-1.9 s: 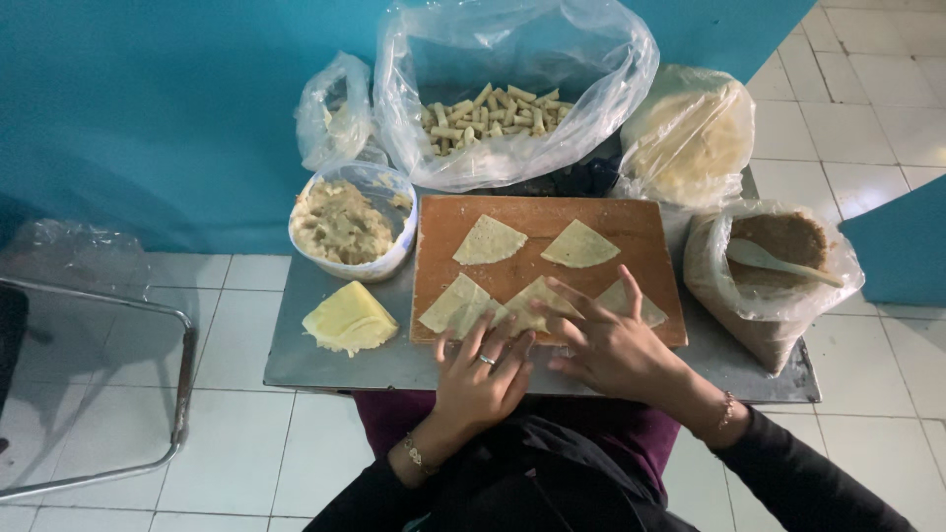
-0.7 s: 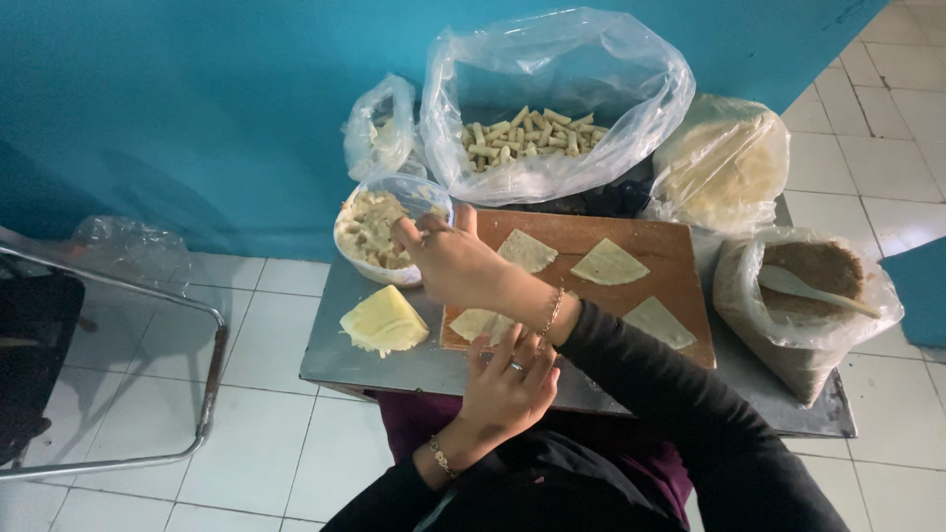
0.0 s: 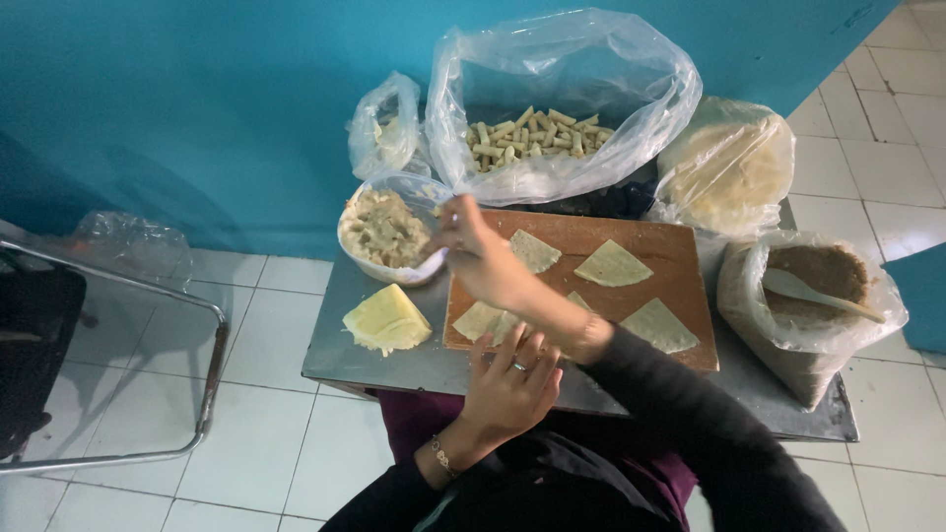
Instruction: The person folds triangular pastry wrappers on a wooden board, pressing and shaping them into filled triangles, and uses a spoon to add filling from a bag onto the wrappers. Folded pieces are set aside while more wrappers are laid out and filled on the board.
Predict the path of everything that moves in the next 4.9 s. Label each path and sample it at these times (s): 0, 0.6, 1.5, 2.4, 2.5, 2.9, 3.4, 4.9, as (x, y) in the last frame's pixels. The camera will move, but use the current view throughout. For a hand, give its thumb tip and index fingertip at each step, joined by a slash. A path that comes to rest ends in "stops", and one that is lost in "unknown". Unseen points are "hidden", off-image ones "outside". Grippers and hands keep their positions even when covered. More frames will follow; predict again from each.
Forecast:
left hand: (556, 373)/(550, 348) (636, 390)/(649, 348) (634, 389)/(646, 350) (632, 390)/(641, 353) (632, 388)/(643, 353) (641, 366)/(647, 325) (595, 309)/(595, 286) (594, 309)/(600, 289)
right hand: (454, 257)/(440, 220) (669, 350)/(669, 311) (690, 356)/(670, 323) (663, 366)/(651, 336) (674, 362)/(649, 327) (663, 297)/(658, 242) (634, 283)/(621, 241) (657, 298)/(635, 260)

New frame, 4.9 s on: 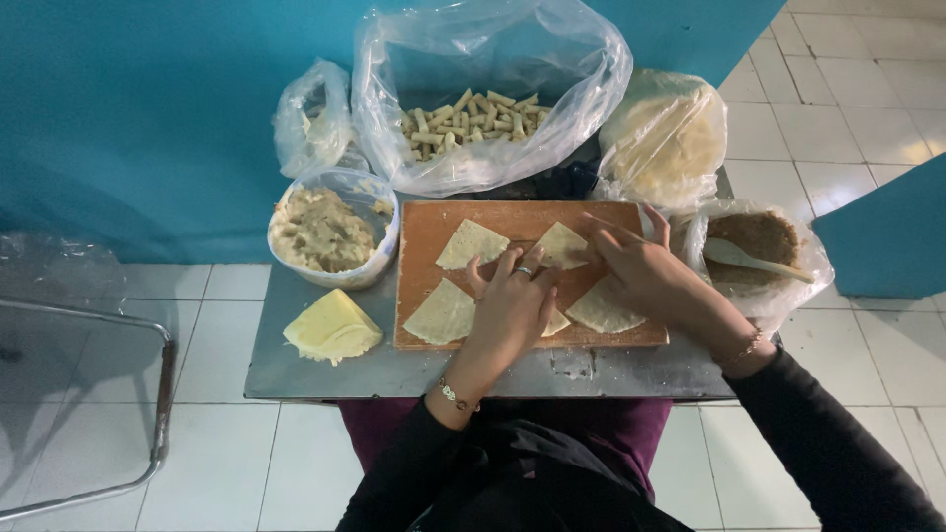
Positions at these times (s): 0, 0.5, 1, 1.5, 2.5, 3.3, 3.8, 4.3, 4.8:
left hand: (551, 291)/(556, 271) (548, 294)/(548, 283) (546, 295)/(542, 294) (544, 287)/(544, 281) (543, 279)/(540, 269) (508, 381)/(511, 361) (505, 381)/(498, 358) stops
right hand: (610, 274)/(587, 239) (576, 272)/(577, 240) (569, 288)/(558, 245) (572, 269)/(555, 223) (569, 289)/(573, 251) (500, 298)/(506, 256) (368, 263)/(355, 248) (323, 275)/(318, 235) (326, 255)/(329, 215)

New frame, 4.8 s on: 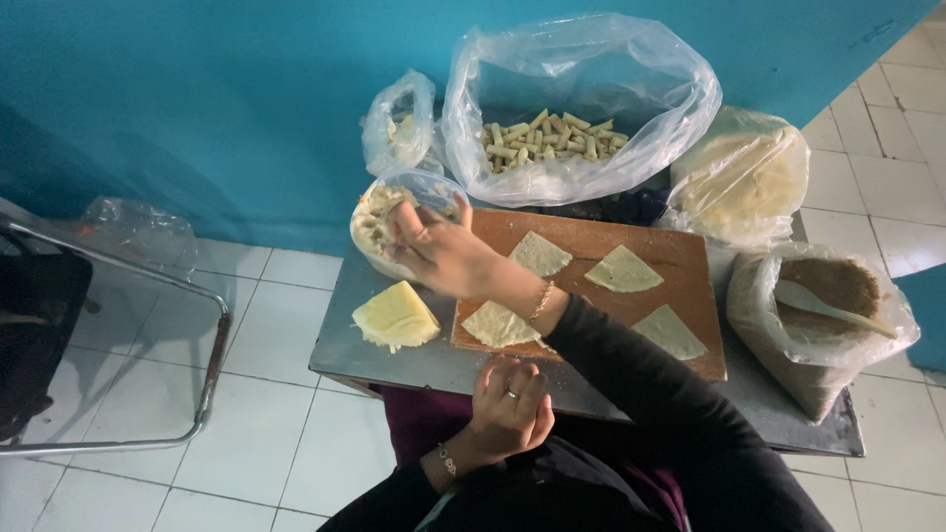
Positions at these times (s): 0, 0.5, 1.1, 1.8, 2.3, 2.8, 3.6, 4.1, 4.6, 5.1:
left hand: (547, 398)/(541, 369) (529, 335)/(525, 310) (521, 290)/(522, 273) (521, 295)/(524, 271) (519, 295)/(527, 278) (516, 297)/(528, 279) (515, 301)/(527, 284) (516, 295)/(528, 282) (516, 297)/(528, 283) (343, 320)/(354, 313)
right hand: (391, 250)/(398, 213) (563, 256)/(553, 226) (562, 276)/(541, 254) (568, 277)/(523, 251) (571, 269)/(535, 234) (575, 273)/(539, 235) (571, 286)/(533, 260) (588, 272)/(553, 245) (574, 266)/(548, 242) (450, 301)/(444, 276)

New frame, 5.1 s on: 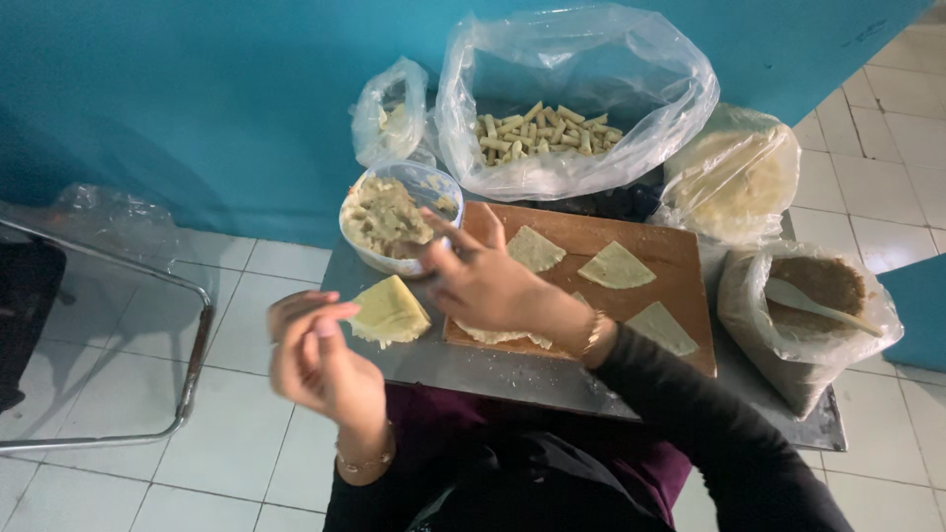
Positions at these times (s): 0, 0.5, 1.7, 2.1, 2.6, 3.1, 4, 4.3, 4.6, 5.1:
left hand: (331, 314)/(343, 307) (317, 313)/(334, 313) (335, 308)/(351, 310) (326, 308)/(341, 308) (288, 302)/(305, 306) (379, 285)/(386, 287) (449, 293)/(455, 293) stops
right hand: (441, 295)/(435, 270) (403, 303)/(387, 265) (507, 230)/(488, 243) (477, 256)/(468, 259) (405, 364)/(400, 333) (598, 386)/(594, 353) (623, 200)/(621, 200) (616, 200)/(611, 170) (621, 201)/(626, 163) (634, 211)/(614, 185)

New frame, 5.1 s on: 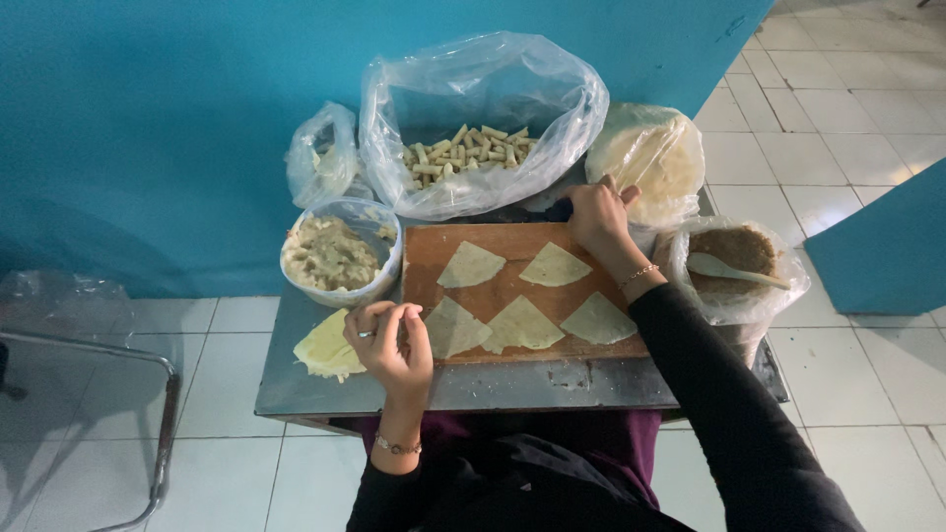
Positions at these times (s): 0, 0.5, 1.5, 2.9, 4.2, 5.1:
white plastic spoon: (733, 272) (733, 272) (737, 273) (752, 264) (558, 312) (562, 312)
left hand: (412, 312)/(415, 311) (414, 310)/(417, 308) (409, 314)/(412, 313) (410, 311)/(414, 312) (491, 353)/(508, 327) (503, 357)/(512, 333)
right hand: (576, 212)/(553, 191) (577, 214)/(556, 175) (773, 294)/(771, 303) (802, 296)/(784, 293) (612, 313)/(605, 313) (609, 310)/(601, 312)

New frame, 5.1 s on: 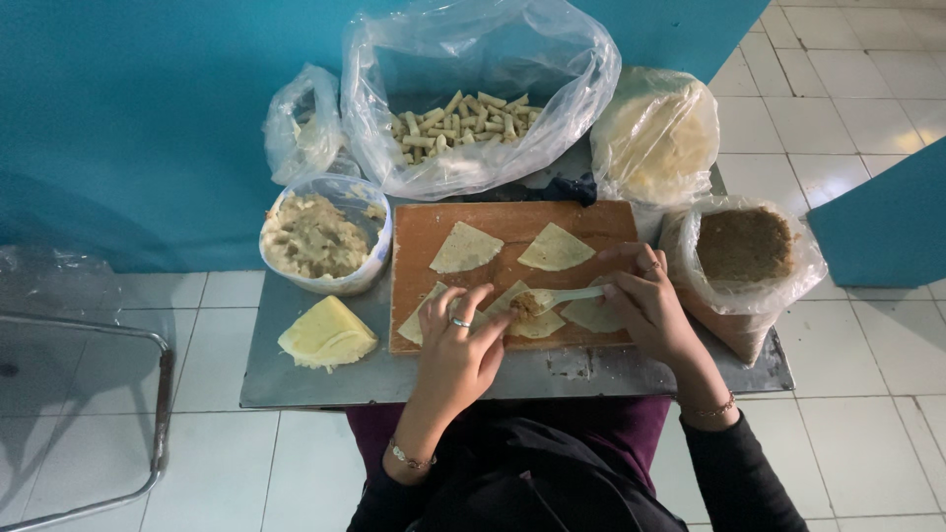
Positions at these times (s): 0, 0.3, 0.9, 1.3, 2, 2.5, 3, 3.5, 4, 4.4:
white plastic spoon: (562, 296) (563, 291) (479, 294) (479, 302) (482, 298) (505, 263) (509, 236) (507, 237) (574, 224) (700, 226)
left hand: (500, 339)/(510, 316) (500, 338)/(508, 319) (413, 335)/(433, 318) (424, 335)/(436, 316) (429, 337)/(441, 325) (432, 331)/(440, 317) (439, 319)/(439, 312) (440, 320)/(442, 312) (435, 301)/(473, 272) (423, 282)/(475, 262)
right hand: (610, 291)/(602, 293) (611, 288)/(604, 296) (526, 286)/(522, 288) (526, 296)/(518, 296) (531, 290)/(526, 292) (556, 257)/(549, 258) (551, 238)/(547, 231) (553, 241)/(543, 231) (636, 238)/(624, 228) (768, 257)/(753, 237)

